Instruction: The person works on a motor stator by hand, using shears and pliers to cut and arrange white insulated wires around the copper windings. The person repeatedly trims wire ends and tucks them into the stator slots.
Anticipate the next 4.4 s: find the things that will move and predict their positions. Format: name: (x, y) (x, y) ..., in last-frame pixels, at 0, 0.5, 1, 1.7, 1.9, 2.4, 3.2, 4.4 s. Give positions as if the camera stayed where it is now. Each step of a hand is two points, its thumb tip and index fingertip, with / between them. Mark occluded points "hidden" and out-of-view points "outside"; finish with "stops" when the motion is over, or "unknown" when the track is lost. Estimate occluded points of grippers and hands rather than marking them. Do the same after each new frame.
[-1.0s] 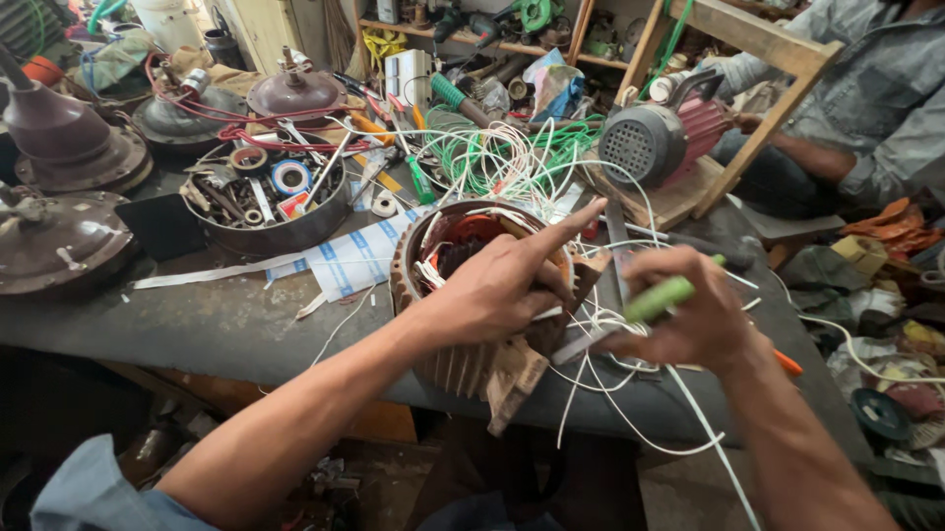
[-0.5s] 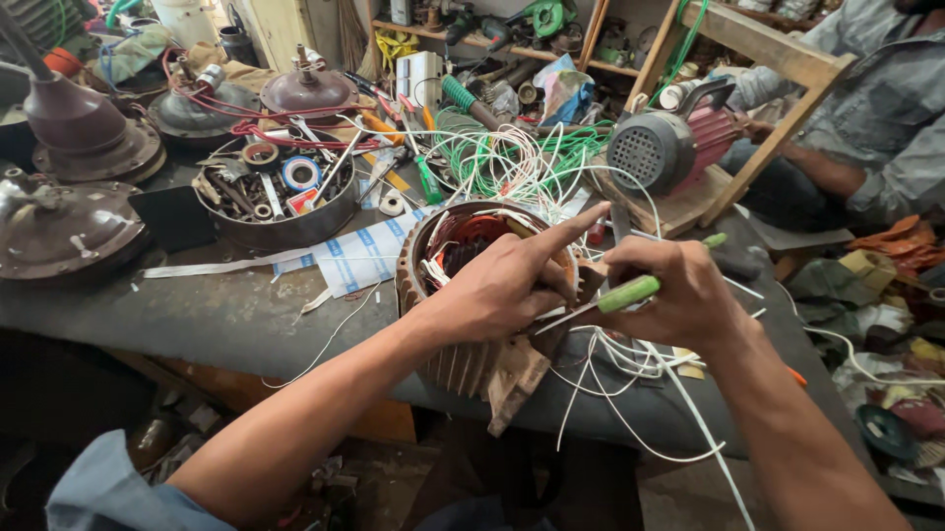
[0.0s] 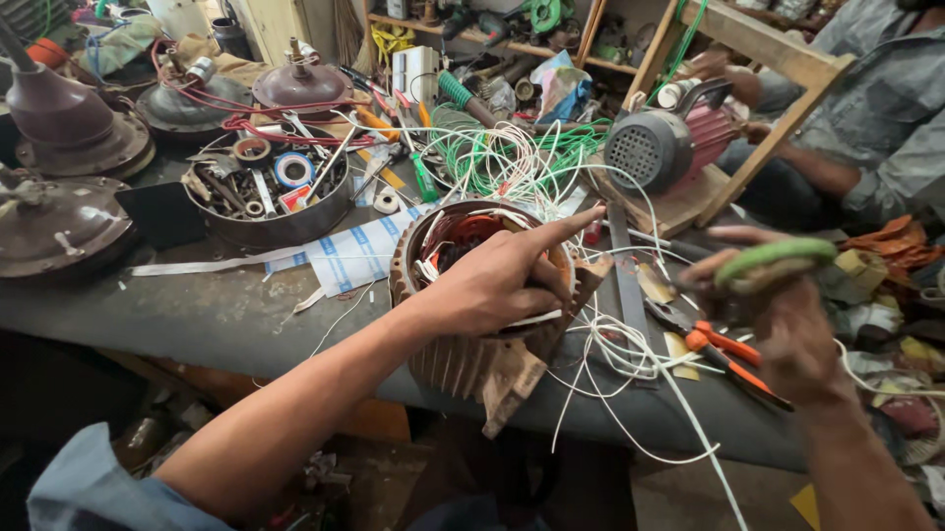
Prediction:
green-handled metal shears: (734, 286) (681, 294) (645, 271) (634, 325) (629, 327) (614, 355) (602, 352) (628, 313)
left hand: (552, 308)/(599, 203) (548, 312)/(600, 221) (548, 309)/(594, 213) (560, 309)/(590, 213) (555, 305)/(587, 204) (553, 305)/(580, 203) (549, 304)/(575, 203) (549, 314)/(592, 212)
right hand: (750, 301)/(725, 245) (645, 320)/(614, 301) (601, 309)/(578, 291) (598, 327)/(585, 292) (605, 313)/(596, 286) (591, 341)/(586, 300) (585, 339)/(581, 304) (568, 320)/(658, 271)

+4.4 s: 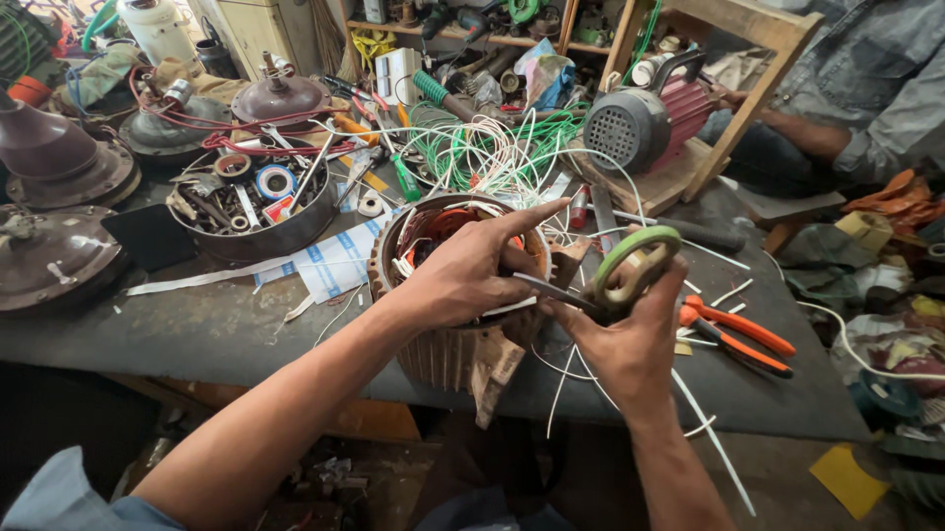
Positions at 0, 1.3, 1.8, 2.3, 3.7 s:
green-handled metal shears: (608, 292) (701, 294) (662, 324) (609, 299) (647, 319)
right hand: (549, 304)/(635, 248) (709, 320)/(706, 260) (633, 340)/(607, 308) (585, 305)/(562, 275) (640, 299)/(644, 279)

